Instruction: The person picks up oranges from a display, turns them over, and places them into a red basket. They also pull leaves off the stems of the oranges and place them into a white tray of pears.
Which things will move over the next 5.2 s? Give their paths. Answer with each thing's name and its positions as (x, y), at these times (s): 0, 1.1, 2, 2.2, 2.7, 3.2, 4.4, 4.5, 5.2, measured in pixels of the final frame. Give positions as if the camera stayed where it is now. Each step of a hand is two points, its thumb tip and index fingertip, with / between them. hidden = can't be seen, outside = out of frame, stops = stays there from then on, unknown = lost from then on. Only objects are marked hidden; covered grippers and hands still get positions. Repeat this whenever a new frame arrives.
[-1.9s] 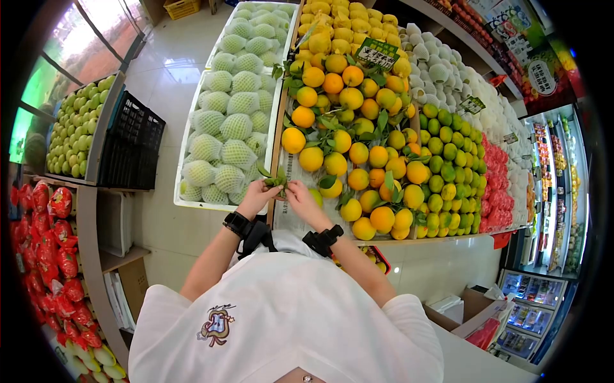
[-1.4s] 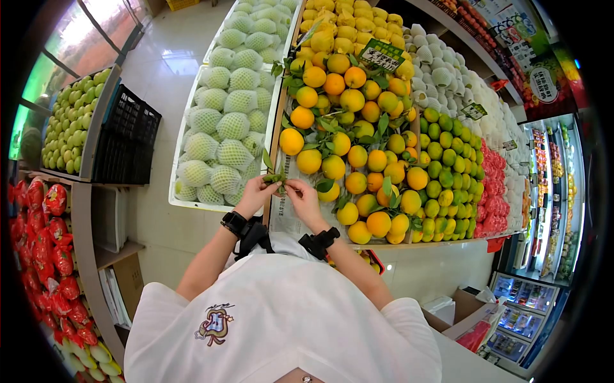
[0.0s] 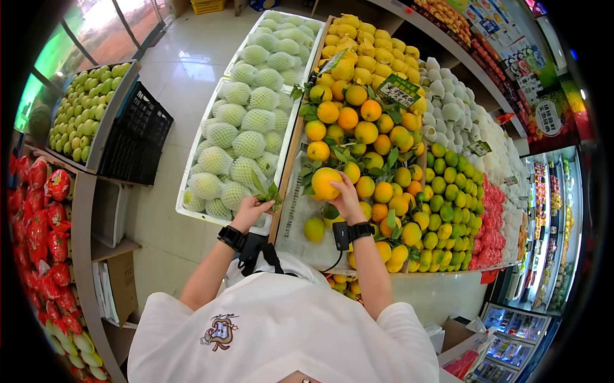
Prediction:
bunch of green leaves: (268, 192) (277, 207) (282, 205) (285, 203) (260, 193) (266, 194) (275, 200) (269, 198) (293, 202)
large orange: (326, 183) (406, 212) (410, 218) stops
deep-colored orange: (318, 151) (318, 151) (318, 151) (318, 151) (311, 156) (370, 163) (391, 165) stops
left hand: (272, 202)/(275, 200) (282, 218)/(284, 216) (287, 215)/(289, 213) (288, 212)/(288, 211) (265, 204)/(267, 203) (268, 205)/(270, 205) (279, 210)/(280, 208) (273, 208)/(274, 207) (295, 211)/(299, 209)
right hand: (334, 182)/(334, 172) (412, 215)/(421, 209) (387, 200)/(401, 188) (334, 183)/(338, 173) (310, 168)/(309, 149) (382, 166)/(373, 161) (308, 180)/(310, 178) (308, 181)/(311, 179) (306, 220)/(302, 206)

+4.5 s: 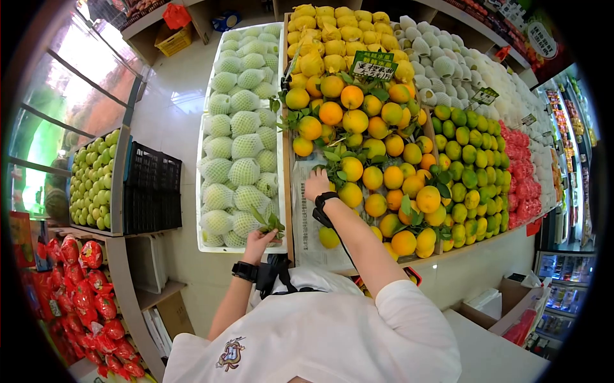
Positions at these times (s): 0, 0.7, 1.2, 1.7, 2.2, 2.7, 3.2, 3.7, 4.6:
bunch of green leaves: (270, 222) (291, 222) (285, 222) (276, 219) (273, 220) (276, 225) (280, 222) stops
yellow orange with a leafy stem: (323, 194) (323, 194) (323, 194) (321, 189) (315, 221) (308, 218) (305, 233) stops
greenish orange: (329, 237) (329, 237) (329, 237) (329, 237) (329, 237) (329, 237) (329, 237) (328, 243) (306, 261)
yellow orange: (350, 195) (350, 195) (350, 195) (350, 195) (350, 195) (350, 195) (346, 201) (342, 206) (330, 253)
left hand: (275, 231)/(278, 229) (294, 231)/(298, 227) (287, 229)/(290, 226) (281, 226)/(284, 223) (278, 227)/(282, 224) (280, 232)/(283, 228) (284, 231)/(287, 228) stops
right hand: (309, 190)/(313, 187) (308, 237)/(302, 223) (304, 236)/(294, 222) (312, 201)/(316, 181) (319, 230)/(319, 202) (302, 233)/(310, 207) (337, 187)/(342, 185) (334, 219)/(339, 198) (331, 249)/(329, 243)

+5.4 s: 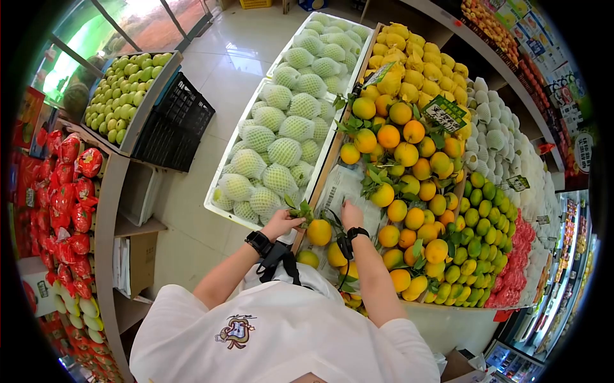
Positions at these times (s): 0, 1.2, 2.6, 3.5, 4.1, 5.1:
bunch of green leaves: (301, 212) (318, 219) (305, 218) (312, 219) (300, 222) (302, 224)
yellow orange with leaves: (382, 194) (382, 194) (380, 195) (367, 227) (362, 245) (355, 253)
left hand: (304, 219)/(308, 215) (318, 229)/(321, 226) (307, 227)/(310, 224) (315, 229)/(316, 226) (304, 230)/(305, 230) (306, 229)/(309, 230)
right hand: (344, 208)/(347, 206) (326, 220)/(324, 216) (375, 204)/(387, 187) (372, 230)/(382, 220) (359, 247)/(375, 231) (346, 260)/(359, 237)

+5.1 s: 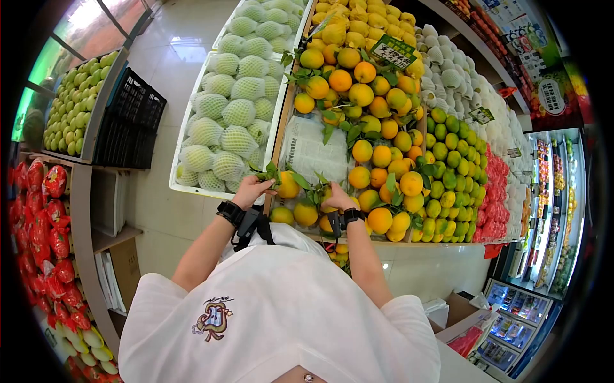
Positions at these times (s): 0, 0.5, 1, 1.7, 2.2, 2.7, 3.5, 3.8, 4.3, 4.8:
orange with a large leafy sprig: hidden hidden hidden (328, 131) (341, 141) (372, 165) (403, 169) (398, 145) (423, 139) (393, 150)
right hand: (322, 207)/(329, 183) (331, 184)/(333, 171) (330, 125)/(334, 110) (325, 136)/(338, 118) (338, 143)/(351, 129) (386, 166)/(373, 158) (415, 170)/(405, 162) (409, 142)/(395, 140) (434, 144)/(422, 134) (401, 148)/(396, 146)

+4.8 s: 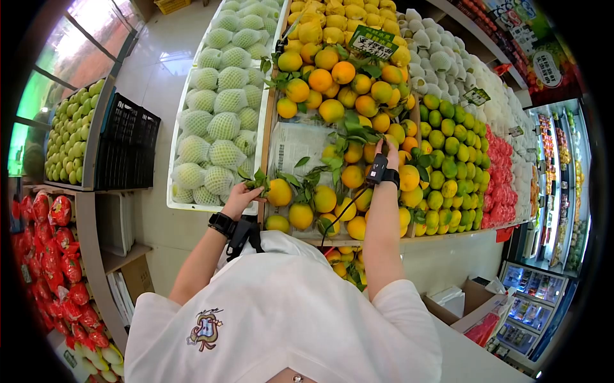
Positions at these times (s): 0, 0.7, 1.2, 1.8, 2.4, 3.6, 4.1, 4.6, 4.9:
bunch of green leaves: (255, 180) (258, 181) (257, 181) (257, 180) (277, 183) (266, 185) stops
orange with a large leafy sprig: (386, 145) (370, 153) stops
small yellow orange: (331, 154) (334, 155) (319, 146) stops
left hand: (261, 188)/(264, 185) (263, 189)/(266, 186) (262, 189)/(266, 187) (262, 187)/(264, 185) (280, 198)/(284, 192) (273, 195)/(276, 191) stops
right hand: (393, 142)/(387, 140) (333, 153)/(334, 150) (332, 173)/(330, 163) (339, 151)/(343, 150) (286, 182)/(288, 179) (336, 190)/(337, 187) (349, 200)/(352, 198) (353, 197)/(358, 190) (330, 180)/(333, 169)

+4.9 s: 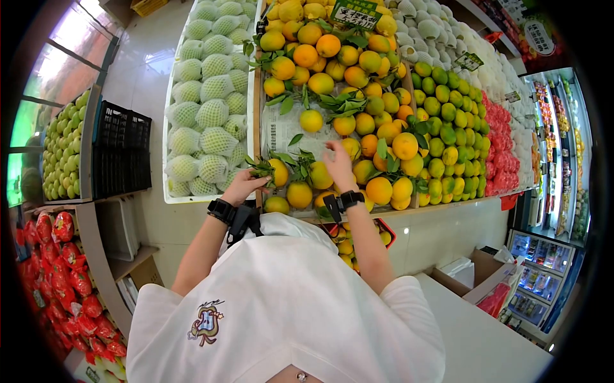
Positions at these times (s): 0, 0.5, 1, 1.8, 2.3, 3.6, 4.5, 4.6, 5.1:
bunch of green leaves: (260, 168) (259, 167) (258, 166) (259, 167) (263, 165) (250, 161) (259, 168) (261, 168) (256, 173)
left hand: (268, 178)/(270, 173) (267, 176)/(269, 173) (266, 176)/(269, 173) (261, 177)/(268, 170) (268, 180)/(275, 173) (255, 167)/(260, 166) (262, 181)/(270, 176) (263, 181)/(271, 175) (261, 184)/(266, 181)
right hand: (325, 154)/(328, 143) (310, 161)/(311, 153) (306, 163)/(310, 161) (267, 174)/(272, 174) (274, 172)/(281, 174) (293, 150)/(287, 146) (270, 174)/(267, 167) (271, 174)/(268, 168) (268, 180)/(268, 174)

